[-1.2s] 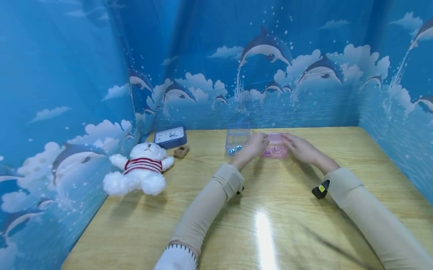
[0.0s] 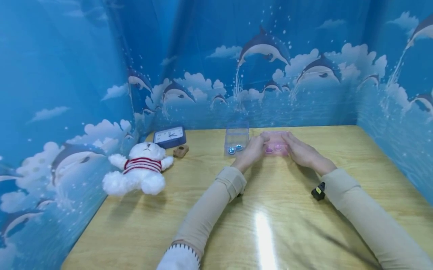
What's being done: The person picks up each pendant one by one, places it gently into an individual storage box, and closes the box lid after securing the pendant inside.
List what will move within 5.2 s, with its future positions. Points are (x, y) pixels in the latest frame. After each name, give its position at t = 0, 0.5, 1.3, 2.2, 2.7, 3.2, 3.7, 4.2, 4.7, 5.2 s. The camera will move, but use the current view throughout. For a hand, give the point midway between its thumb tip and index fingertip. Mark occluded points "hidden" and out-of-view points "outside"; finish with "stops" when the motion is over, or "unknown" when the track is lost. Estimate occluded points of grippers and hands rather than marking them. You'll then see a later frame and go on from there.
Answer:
left hand: (267, 143) (268, 138) (229, 121) (226, 126) (226, 124) (223, 125) (225, 132) (228, 136) (228, 139) (230, 141)
right hand: (283, 139) (283, 139) (251, 120) (245, 122) (246, 119) (243, 124) (242, 132) (238, 135) (239, 138) (241, 140)

